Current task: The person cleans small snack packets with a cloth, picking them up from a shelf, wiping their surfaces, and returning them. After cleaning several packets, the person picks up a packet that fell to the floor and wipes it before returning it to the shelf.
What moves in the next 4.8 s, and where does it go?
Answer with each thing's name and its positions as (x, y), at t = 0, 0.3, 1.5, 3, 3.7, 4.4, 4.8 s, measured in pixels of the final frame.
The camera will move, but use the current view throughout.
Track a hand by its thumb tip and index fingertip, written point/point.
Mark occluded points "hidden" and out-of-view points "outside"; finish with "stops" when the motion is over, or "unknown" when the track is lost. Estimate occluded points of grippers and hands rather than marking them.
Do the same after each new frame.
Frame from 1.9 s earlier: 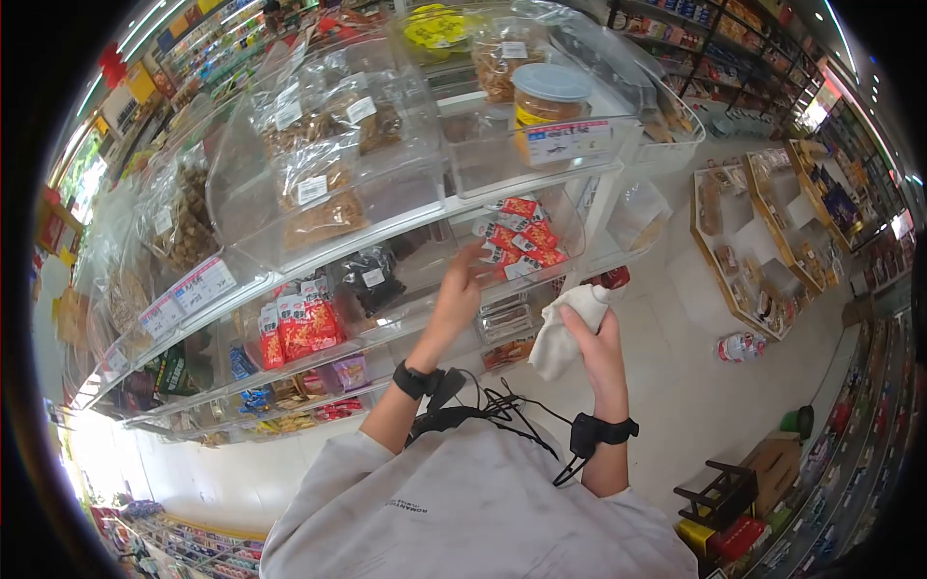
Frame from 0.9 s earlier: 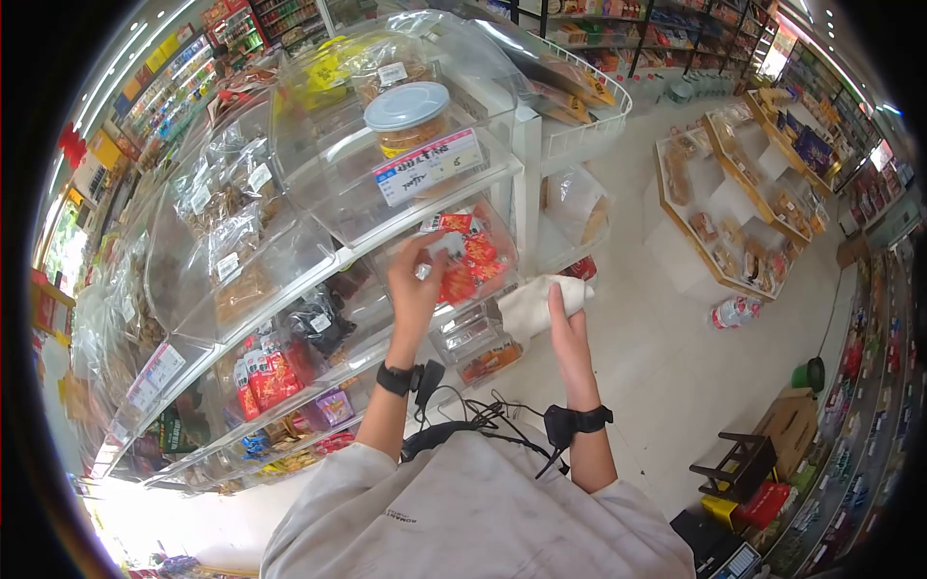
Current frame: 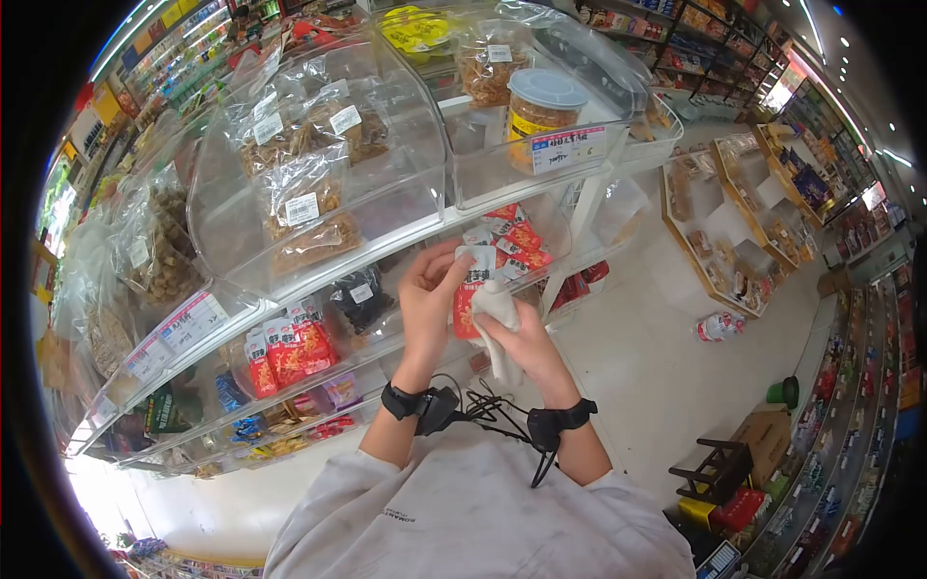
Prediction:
white cloth: (497, 321) (501, 309) (570, 315) (409, 358) (369, 382) (407, 367) (420, 367)
red and white snack packet: (471, 289) (478, 298) (522, 292) (375, 328) (322, 349) (261, 353) (277, 354)
left hand: (468, 261)/(457, 240) (491, 297)/(483, 266) (527, 303)/(529, 294) (376, 335)/(378, 317) (302, 360)/(297, 346) (269, 358)/(257, 348) (268, 574)/(228, 561)
right hand: (480, 316)/(478, 301) (498, 320)/(504, 301) (559, 307)/(552, 294) (429, 368)/(396, 341) (352, 380)/(357, 372) (390, 356)/(397, 356) (402, 354)/(408, 352)

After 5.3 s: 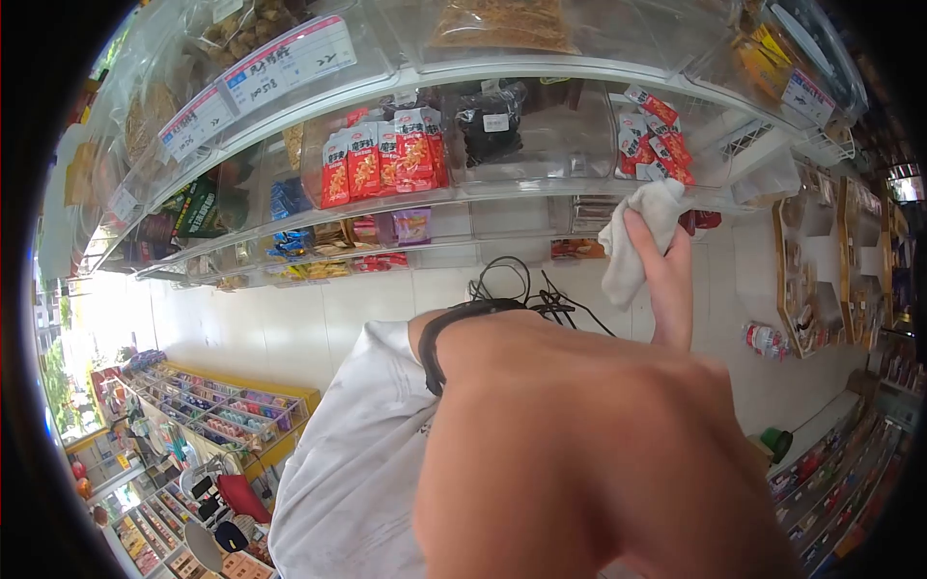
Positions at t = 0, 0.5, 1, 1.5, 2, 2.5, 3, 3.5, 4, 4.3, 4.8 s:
white cloth: (637, 234) (673, 241) (703, 249) (730, 262) (745, 267) (766, 280) (760, 262) (738, 195) (700, 183) (694, 188) (694, 235)
red and white snack packet: hidden hidden (642, 150) (642, 150) (642, 150) (664, 145) (662, 151) (712, 227) (664, 205) (668, 218) (693, 197)
left hand: outside outside/(743, 548) (736, 563)/(751, 528) (776, 555)/(801, 536) (805, 511)/(826, 504) (660, 137)/(662, 115) (656, 141)/(651, 118) (716, 202)/(716, 188) (660, 166)/(660, 157) (670, 176)/(673, 164) (692, 144)/(692, 137)
right hand: (633, 211)/(626, 209) (674, 218)/(665, 217) (704, 229)/(692, 226) (733, 244)/(722, 240) (750, 249)/(738, 243) (775, 264)/(760, 260) (778, 254)/(764, 241) (749, 201)/(734, 180) (708, 187)/(694, 160) (691, 183)/(680, 169) (687, 233)/(675, 215)

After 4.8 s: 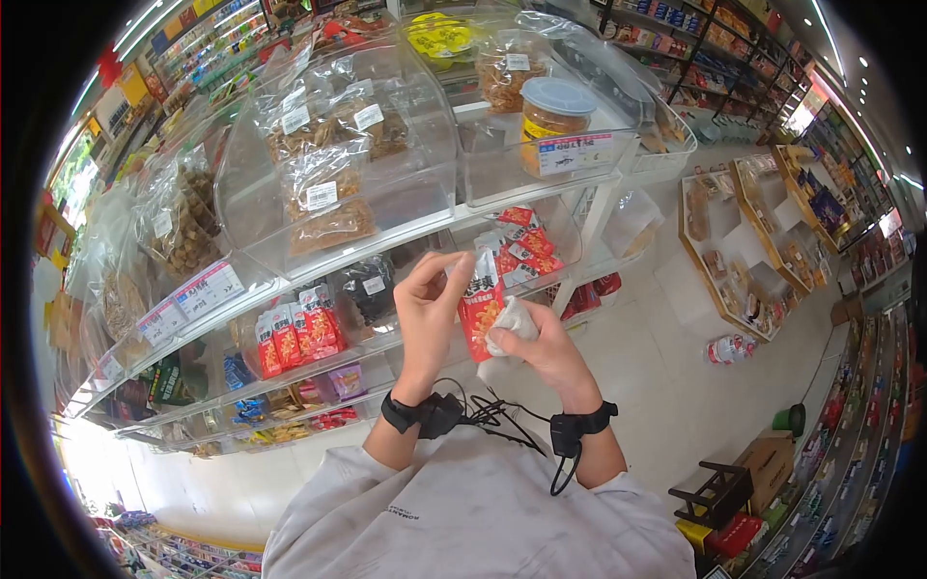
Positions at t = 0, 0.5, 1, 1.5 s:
white cloth: (510, 327) (568, 289) (550, 298) (550, 290)
red and white snack packet: (481, 304) (537, 306) (528, 288) (526, 348)
left hand: (469, 264)/(471, 256) (525, 277)/(527, 269) (537, 294)/(531, 269) (545, 326)/(544, 298)
right hand: (496, 330)/(492, 318) (602, 276)/(560, 271) (534, 307)/(545, 268) (566, 281)/(547, 269)

